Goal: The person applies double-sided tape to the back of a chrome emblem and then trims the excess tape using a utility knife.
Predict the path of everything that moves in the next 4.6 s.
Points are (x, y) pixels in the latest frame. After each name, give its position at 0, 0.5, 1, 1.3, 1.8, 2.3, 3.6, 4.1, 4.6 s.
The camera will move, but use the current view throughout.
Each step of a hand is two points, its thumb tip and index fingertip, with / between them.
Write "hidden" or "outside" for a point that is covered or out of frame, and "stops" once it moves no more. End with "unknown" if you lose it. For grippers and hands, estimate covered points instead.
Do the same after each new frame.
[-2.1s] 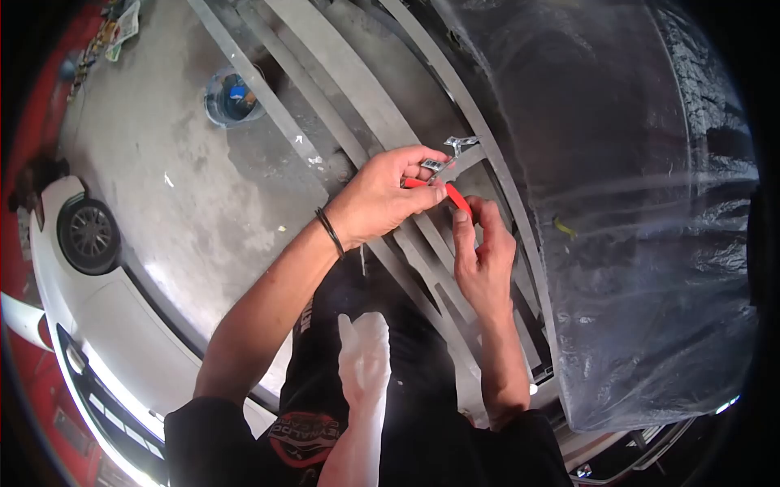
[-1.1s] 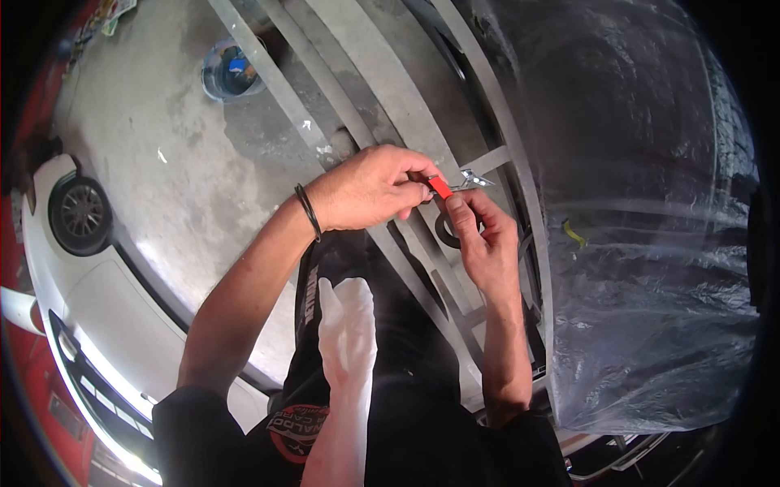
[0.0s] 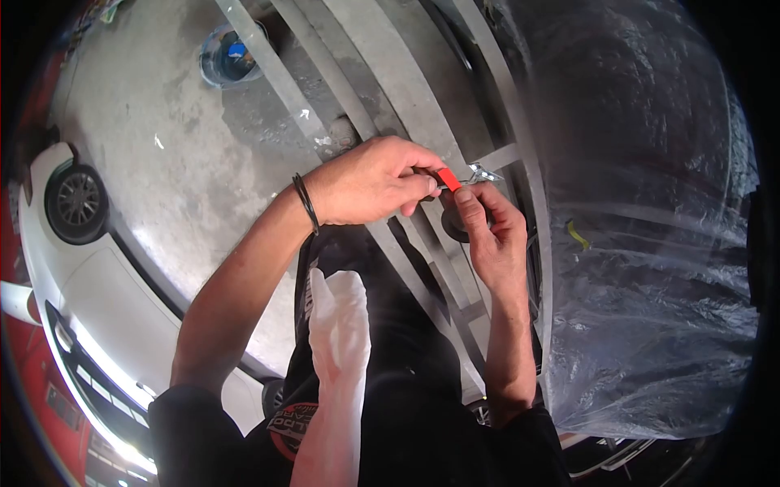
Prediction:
chrome emblem: (458, 181) (459, 181) (461, 181) (459, 182) (455, 182) (457, 175) (488, 228) (460, 179) (451, 164)
roll of red double-sided tape: (458, 222) (462, 221) (465, 222) (464, 223) (462, 221) (465, 215) (481, 191) (484, 210) (479, 193)
left hand: (436, 187)/(440, 190) (442, 188)/(450, 188) (446, 188)/(456, 187) (446, 190)/(456, 187) (446, 189)/(448, 188) (435, 175)/(438, 184) (453, 241)/(472, 206) (442, 185)/(442, 201) (440, 173)/(438, 184)
right hand: (461, 192)/(452, 202) (462, 192)/(455, 202) (465, 192)/(457, 199) (465, 192)/(456, 200) (460, 192)/(453, 199) (459, 188)/(454, 192) (459, 222)/(472, 197) (461, 199)/(462, 203) (459, 183)/(456, 178)

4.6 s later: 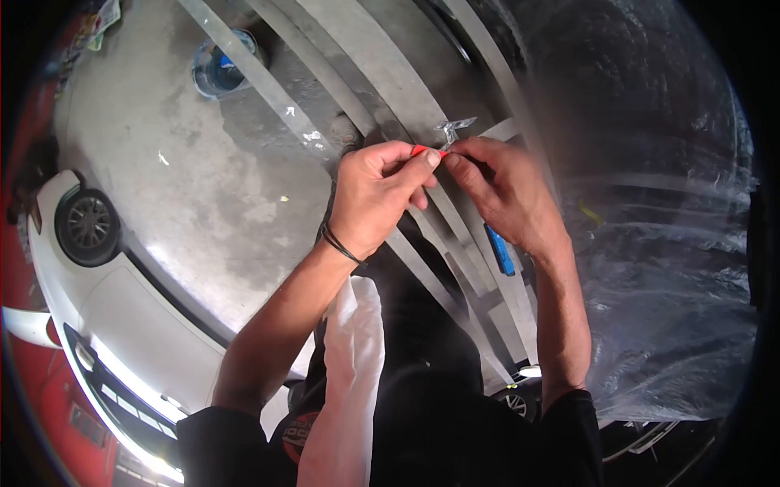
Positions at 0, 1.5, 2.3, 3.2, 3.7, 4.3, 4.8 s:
chrome emblem: (444, 144) (420, 166) (415, 158) (417, 154) (414, 132) (406, 118) (402, 113)
roll of red double-sided tape: (480, 173) (460, 143) (459, 129) stops
blue utility knife: (500, 250) hidden (516, 238) (460, 155) (447, 153) (426, 139) (420, 133)
left hand: (433, 154)/(434, 166) (418, 152)/(416, 150) (412, 140)/(409, 144) (414, 137)/(403, 132) (407, 121)/(381, 105) stops
right hand: (454, 162)/(451, 158) (453, 174)/(458, 150) (507, 255)/(515, 242) (455, 186)/(466, 167) (451, 180)/(456, 154) (444, 169)/(442, 132) (446, 167)/(436, 127)

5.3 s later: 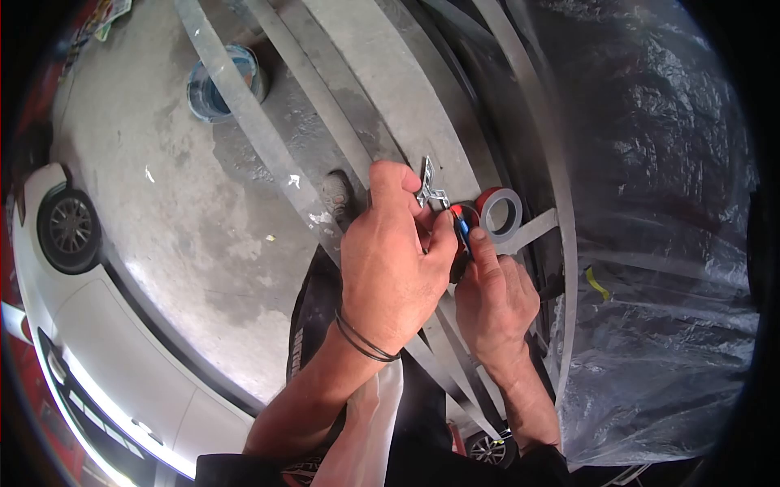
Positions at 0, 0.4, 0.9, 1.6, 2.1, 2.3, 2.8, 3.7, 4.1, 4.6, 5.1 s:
right hand: (468, 270)/(475, 225) (466, 264)/(467, 228) (465, 268)/(461, 241) (467, 262)/(464, 245) (468, 265)/(466, 250) (467, 266)/(466, 251) (464, 270)/(469, 245) (458, 274)/(467, 241) (455, 272)/(469, 240) (455, 270)/(462, 238) (458, 268)/(462, 242)

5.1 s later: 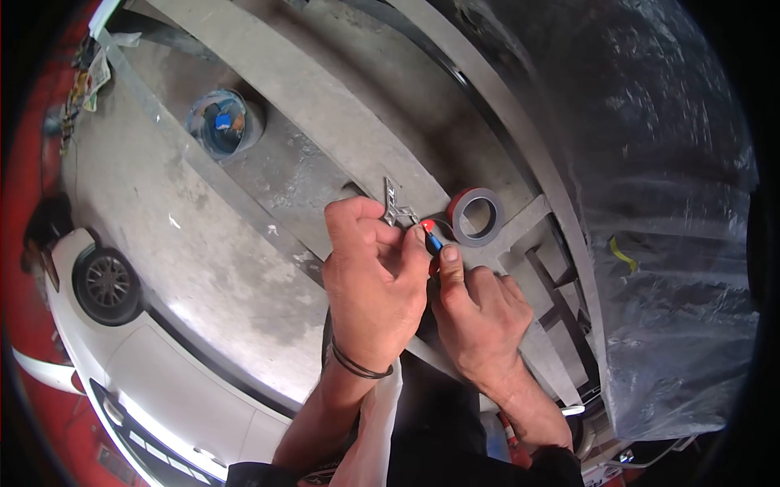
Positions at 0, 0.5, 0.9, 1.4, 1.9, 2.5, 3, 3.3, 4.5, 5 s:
chrome emblem: (411, 215) (410, 217) (410, 216) (419, 248) (415, 229) (429, 437) outside outside (141, 385) (144, 391)
roll of red double-sided tape: (474, 217) (474, 217) (474, 217) (474, 217) (466, 198) (525, 414) outside outside (451, 208) (451, 209)
blue utility knife: (438, 245) (439, 248) (441, 252) (481, 284) (490, 329) (500, 426) stops
left hand: (411, 230)/(378, 207) (410, 231)/(379, 208) (409, 230)/(377, 209) (404, 234)/(377, 210) (398, 213)/(380, 206) (419, 450)/(416, 434) outside outside (102, 367)/(123, 296) (118, 389)/(136, 329)
right hand: (445, 278)/(439, 255) (449, 284)/(441, 261) (451, 289)/(446, 263) (493, 306)/(501, 287) (462, 245)/(466, 223) (501, 463)/(523, 457) outside outside (429, 254)/(444, 237) (399, 300)/(419, 277)

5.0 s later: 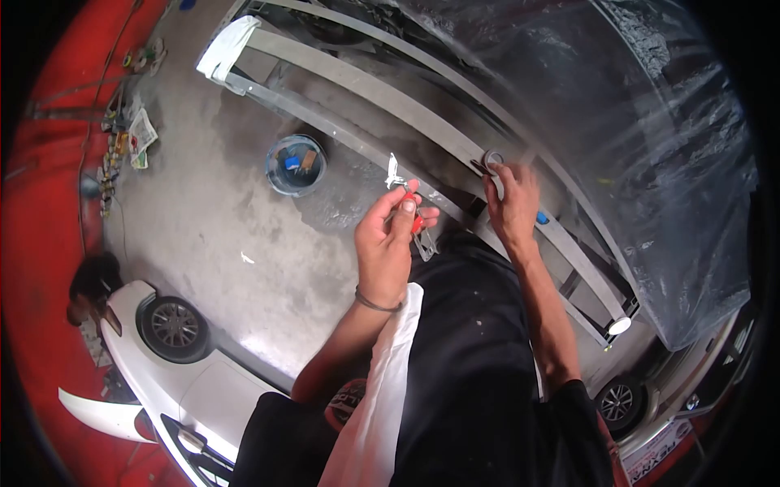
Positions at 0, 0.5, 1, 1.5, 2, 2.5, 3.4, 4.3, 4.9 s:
chrome emblem: (411, 209) (455, 213) (451, 284) (438, 349) (393, 362) (387, 421) (399, 418) stops
blue utility knife: (540, 217) (540, 217) (525, 209) (496, 291) (410, 374) (403, 433) (416, 402) (416, 403) (421, 384)
left hand: (407, 200)/(410, 183) (458, 225)/(458, 222) (443, 271)/(440, 260) (427, 354)/(426, 330) (380, 369)/(389, 360) (374, 419)/(394, 417) (387, 412)/(400, 414) stops
right hand: (487, 179)/(491, 168) (468, 240)/(471, 229) (527, 218)/(533, 206) (500, 300)/(498, 289) (406, 375)/(407, 367) (420, 415)/(415, 403) (429, 395)/(428, 380) (426, 397)/(428, 382) (432, 381)/(435, 366)

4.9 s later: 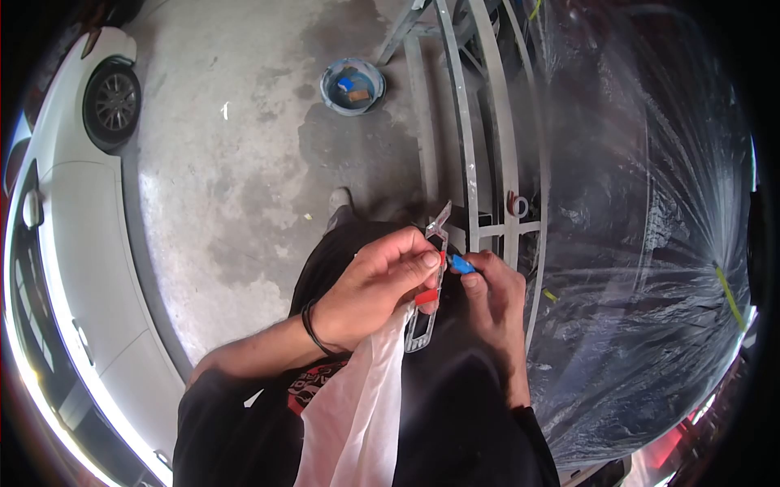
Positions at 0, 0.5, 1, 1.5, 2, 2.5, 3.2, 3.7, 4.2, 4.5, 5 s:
chrome emblem: (434, 276) (433, 272) (435, 275) (433, 275) (432, 271) (457, 231) (507, 190) (491, 210) (478, 251) stops
blue utility knife: (461, 264) (456, 269) (457, 271) (457, 267) (483, 261) (499, 210) (524, 207) (505, 218) (496, 259) stops
left hand: (436, 252)/(435, 272) (435, 249)/(433, 266) (437, 250)/(434, 269) (436, 252)/(433, 271) (433, 250)/(432, 266) (454, 228)/(444, 234) (493, 191)/(498, 186) (475, 223)/(487, 208) (470, 253)/(468, 252) (473, 252)/(473, 251) (475, 253)/(474, 248)
right hand: (459, 275)/(462, 267) (453, 274)/(453, 268) (454, 277)/(456, 268) (453, 274)/(455, 264) (466, 268)/(462, 259) (474, 216)/(466, 222) (513, 205)/(502, 202) (489, 217)/(486, 218) (480, 256)/(477, 254) stops

